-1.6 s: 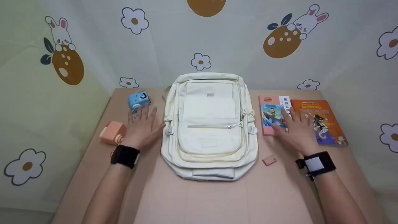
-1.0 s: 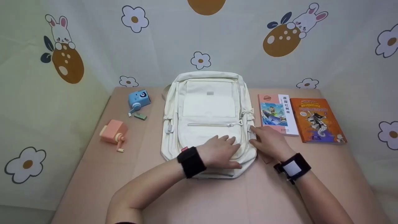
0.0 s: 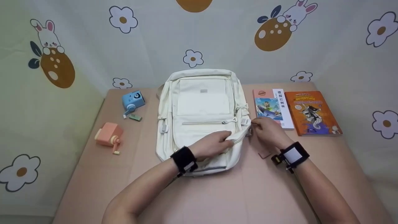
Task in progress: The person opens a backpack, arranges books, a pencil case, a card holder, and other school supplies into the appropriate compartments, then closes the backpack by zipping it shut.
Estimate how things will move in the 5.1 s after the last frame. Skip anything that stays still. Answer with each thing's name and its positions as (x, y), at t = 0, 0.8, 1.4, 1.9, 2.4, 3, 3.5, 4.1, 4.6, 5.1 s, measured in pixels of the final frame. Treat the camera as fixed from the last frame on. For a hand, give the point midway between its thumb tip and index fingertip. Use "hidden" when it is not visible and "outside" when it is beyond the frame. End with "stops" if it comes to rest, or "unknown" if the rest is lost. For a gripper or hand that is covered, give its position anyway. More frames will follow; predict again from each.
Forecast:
left hand: (229, 145) (229, 146) (230, 148) (213, 160) (208, 148) (208, 149) (189, 158) (186, 150) (186, 150) (175, 156)
right hand: (250, 126) (248, 135) (249, 143) (250, 145) (251, 147) (245, 154) (246, 156) (244, 159) (226, 162) (227, 163)

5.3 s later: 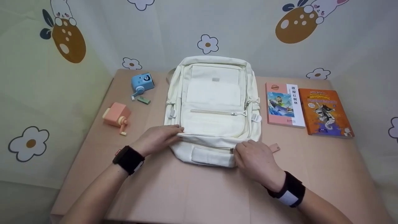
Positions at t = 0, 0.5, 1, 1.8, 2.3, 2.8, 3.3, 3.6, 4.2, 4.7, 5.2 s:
left hand: (180, 138) (184, 139) (184, 139) (184, 139) (185, 139) (189, 141) (196, 150) (195, 153) (185, 153) (177, 153) (182, 151)
right hand: (235, 155) (239, 156) (216, 154) (224, 143) (237, 145) (236, 144) (236, 142) (236, 142) (235, 142) (235, 143) (225, 146)

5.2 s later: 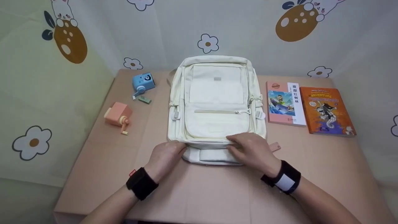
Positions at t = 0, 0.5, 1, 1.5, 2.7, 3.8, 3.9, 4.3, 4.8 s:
left hand: (182, 150) (184, 151) (172, 145) (161, 140) (161, 130) (164, 112) (164, 112) (172, 127) (183, 139)
right hand: (225, 145) (206, 147) (209, 143) (207, 145) (194, 149) (193, 149) (193, 149) (194, 149) (198, 148)

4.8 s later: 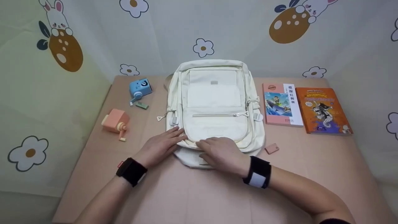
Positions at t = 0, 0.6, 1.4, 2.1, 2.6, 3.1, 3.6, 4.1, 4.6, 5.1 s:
left hand: (181, 144) (179, 136) (174, 119) (174, 101) (170, 101) (179, 112) (181, 101) (181, 97) stops
right hand: (197, 152) (248, 142) (251, 123) (251, 102) (253, 89) (248, 86) (248, 90) (259, 93) (281, 100) (277, 108)

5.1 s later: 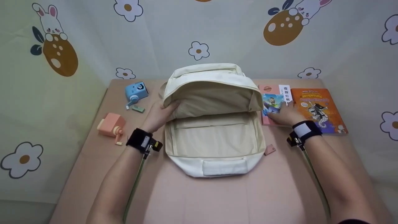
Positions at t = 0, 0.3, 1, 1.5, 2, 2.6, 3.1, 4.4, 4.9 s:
pink and white book: (277, 105) (277, 105) (273, 103) (273, 103) (273, 104) (273, 102) (274, 101) (286, 87) (234, 141)
right hand: (273, 109) (273, 110) (271, 109) (274, 111) (274, 112) (278, 109) (285, 104) (301, 87) (247, 129)

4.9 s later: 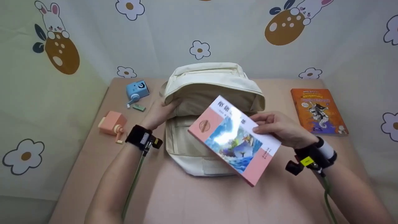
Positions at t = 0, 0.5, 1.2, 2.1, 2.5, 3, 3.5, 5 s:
pink and white book: (234, 140) (226, 145) (222, 126) (218, 120) (215, 118) stops
right hand: (247, 128) (234, 134) (233, 122) (226, 115) (226, 115) (229, 116) (243, 124) (310, 117)

